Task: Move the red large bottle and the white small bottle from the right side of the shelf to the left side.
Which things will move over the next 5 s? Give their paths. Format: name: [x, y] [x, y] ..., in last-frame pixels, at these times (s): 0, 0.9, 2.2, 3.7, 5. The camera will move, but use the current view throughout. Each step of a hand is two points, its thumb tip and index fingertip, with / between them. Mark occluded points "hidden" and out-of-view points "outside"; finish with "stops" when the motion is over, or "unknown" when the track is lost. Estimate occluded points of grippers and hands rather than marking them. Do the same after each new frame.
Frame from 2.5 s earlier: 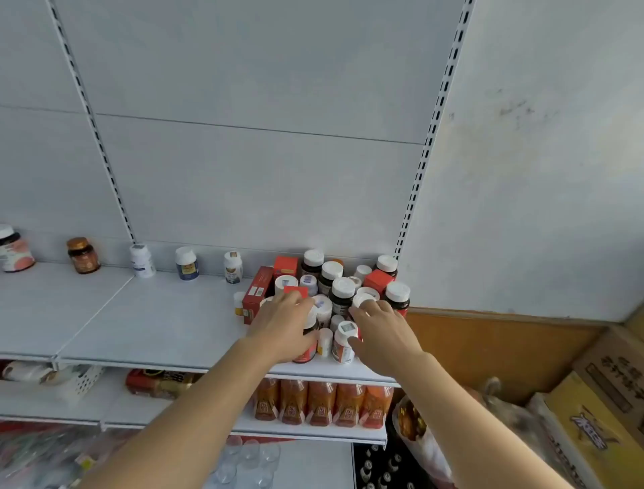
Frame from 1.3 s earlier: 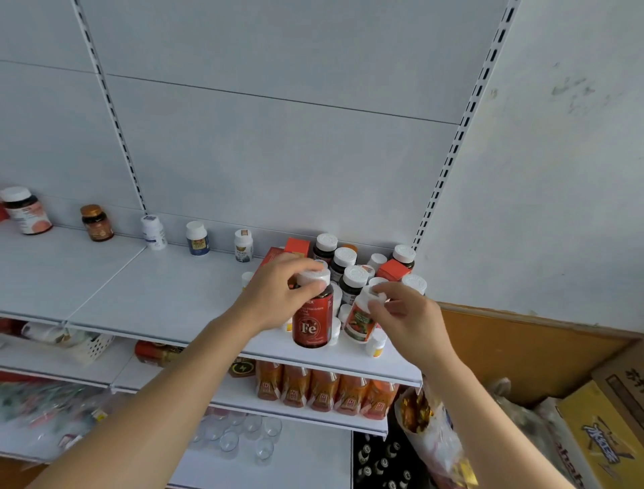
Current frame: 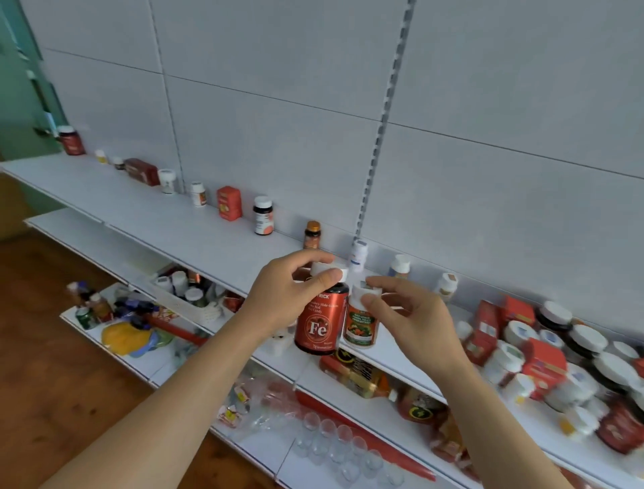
large red Fe bottle: [321, 312] [160, 190] [136, 158] [105, 144] [31, 121]
white bottle with green-orange label: [361, 317] [199, 203] [202, 195] [209, 194] [209, 194]
left hand: [338, 271]/[337, 257] [174, 174]/[175, 168] [159, 161]/[163, 156] [127, 150]/[132, 143] [48, 125]/[54, 119]
right hand: [368, 295]/[366, 282] [200, 189]/[198, 182] [203, 188]/[203, 188] [148, 169]/[162, 158] [55, 138]/[71, 130]

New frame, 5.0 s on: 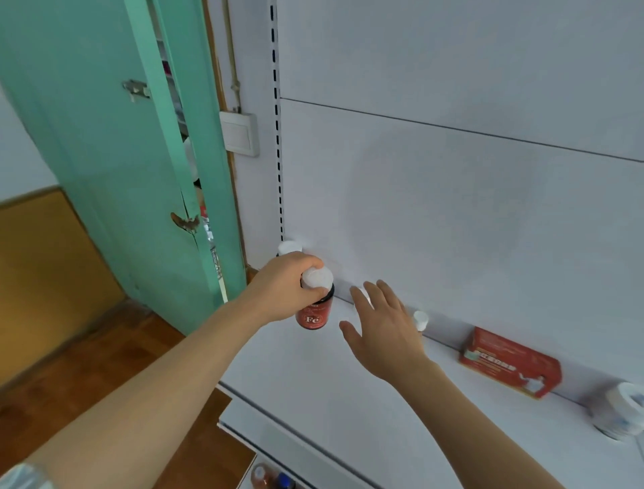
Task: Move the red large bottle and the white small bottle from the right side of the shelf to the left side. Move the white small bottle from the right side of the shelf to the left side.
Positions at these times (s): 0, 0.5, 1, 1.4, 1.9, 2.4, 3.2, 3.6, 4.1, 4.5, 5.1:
large red Fe bottle: [315, 300] [315, 278] [317, 281] [315, 282] [312, 275] stops
left hand: [324, 289]/[322, 264] [316, 267]/[318, 249] [314, 271]/[315, 256] [320, 261]/[320, 248] [437, 330]/[435, 310] outside unknown
right hand: [344, 319]/[356, 285] [323, 304]/[340, 281] [329, 296]/[344, 275] [335, 303]/[354, 282] [439, 388]/[480, 366] outside unknown

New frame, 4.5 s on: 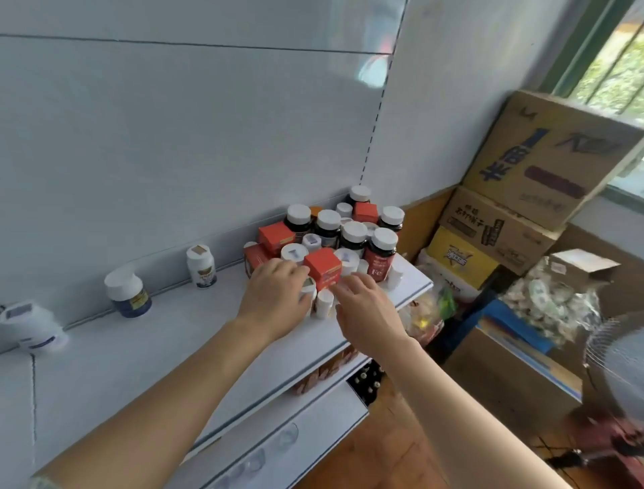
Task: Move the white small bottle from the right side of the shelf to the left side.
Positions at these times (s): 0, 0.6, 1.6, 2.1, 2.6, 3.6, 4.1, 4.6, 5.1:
white bottle with green-orange label: [307, 294] [312, 300] outside outside hidden outside outside hidden hidden
small white bottle with yellow label: [323, 303] [329, 294] outside outside outside outside outside outside outside
left hand: [307, 292]/[304, 273] [315, 290]/[313, 279] outside outside unknown
right hand: [343, 308]/[333, 290] [336, 293]/[335, 291] outside/[35, 481] outside unknown

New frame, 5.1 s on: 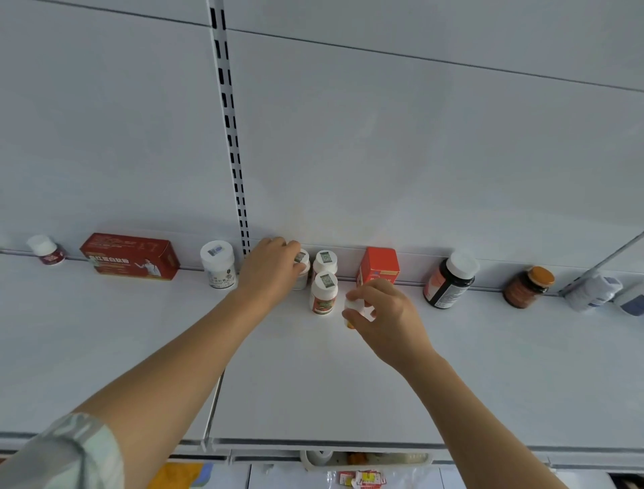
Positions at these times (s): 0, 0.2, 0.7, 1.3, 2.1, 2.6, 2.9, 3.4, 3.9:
small white bottle with yellow label: [353, 313] [348, 311] [349, 310] [346, 306] [190, 299] outside outside outside outside
left hand: [302, 259]/[293, 251] [294, 263]/[295, 251] [298, 265]/[305, 257] [303, 264]/[301, 254] [137, 293]/[134, 278] outside outside outside outside
right hand: [347, 311]/[348, 298] [342, 310]/[342, 299] [343, 311]/[343, 298] [341, 306]/[341, 294] [206, 293]/[197, 282] outside outside outside [7, 249]/outside

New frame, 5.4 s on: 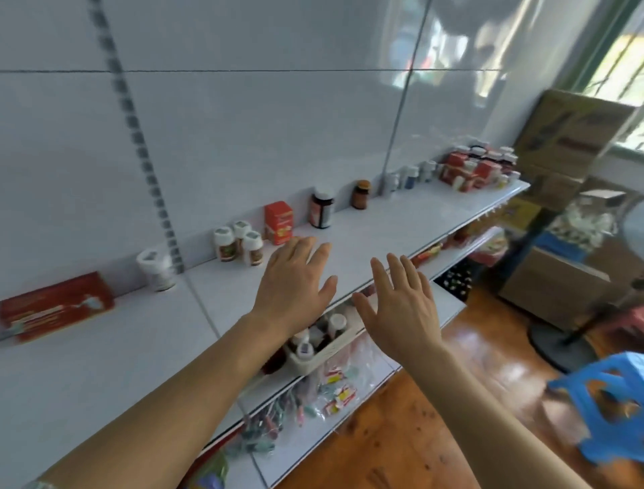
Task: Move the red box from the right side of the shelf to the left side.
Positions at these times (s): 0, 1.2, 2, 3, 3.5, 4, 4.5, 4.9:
small white bottle with yellow label: [458, 184] [458, 184] [462, 181] [460, 180] [462, 208] [418, 213] [354, 240] [296, 275]
long red box: [456, 176] [456, 176] [456, 173] [458, 171] [450, 187] [407, 197] [346, 202] [299, 245]
left hand: [334, 275]/[324, 244] [503, 184]/[492, 174] [466, 179]/[461, 178] [465, 167]/[453, 164] [465, 191]/[452, 185] [418, 197]/[407, 187] [351, 221]/[334, 210] [287, 258]/[274, 245]
right hand: [356, 289]/[377, 254] [530, 187]/[535, 176] [471, 176]/[472, 173] [488, 155]/[479, 151] [483, 186]/[473, 153] [428, 181]/[424, 163] [371, 180]/[359, 151] [332, 231]/[326, 209]

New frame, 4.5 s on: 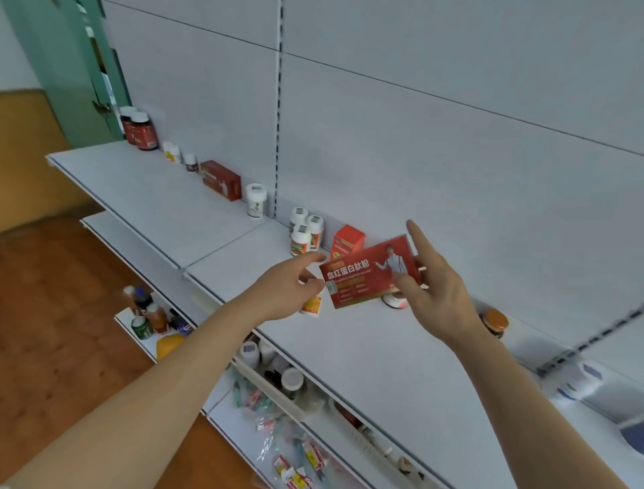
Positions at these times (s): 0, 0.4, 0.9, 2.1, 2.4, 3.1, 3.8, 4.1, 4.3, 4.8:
small white bottle with yellow label: [312, 300] [216, 246] [172, 198] [147, 158] [153, 158] [145, 146] [155, 147] stops
long red box: [370, 272] [257, 241] [208, 193] [199, 176] [200, 175] [186, 163] stops
left hand: [322, 277]/[328, 254] [221, 225]/[236, 213] [178, 190]/[186, 177] [154, 156]/[161, 154] [160, 157]/[167, 154] [148, 145]/[155, 143] [157, 150]/[159, 146] [158, 150]/[161, 145] [155, 147]/[158, 140] [159, 150]/[173, 139]
right hand: [395, 268]/[411, 221] [279, 254]/[290, 229] [228, 207]/[230, 189] [209, 195]/[216, 183] [212, 194]/[219, 180] [164, 158]/[175, 151] [163, 165]/[175, 156] [165, 165]/[175, 156] [163, 163]/[175, 153] [158, 164]/[183, 158]

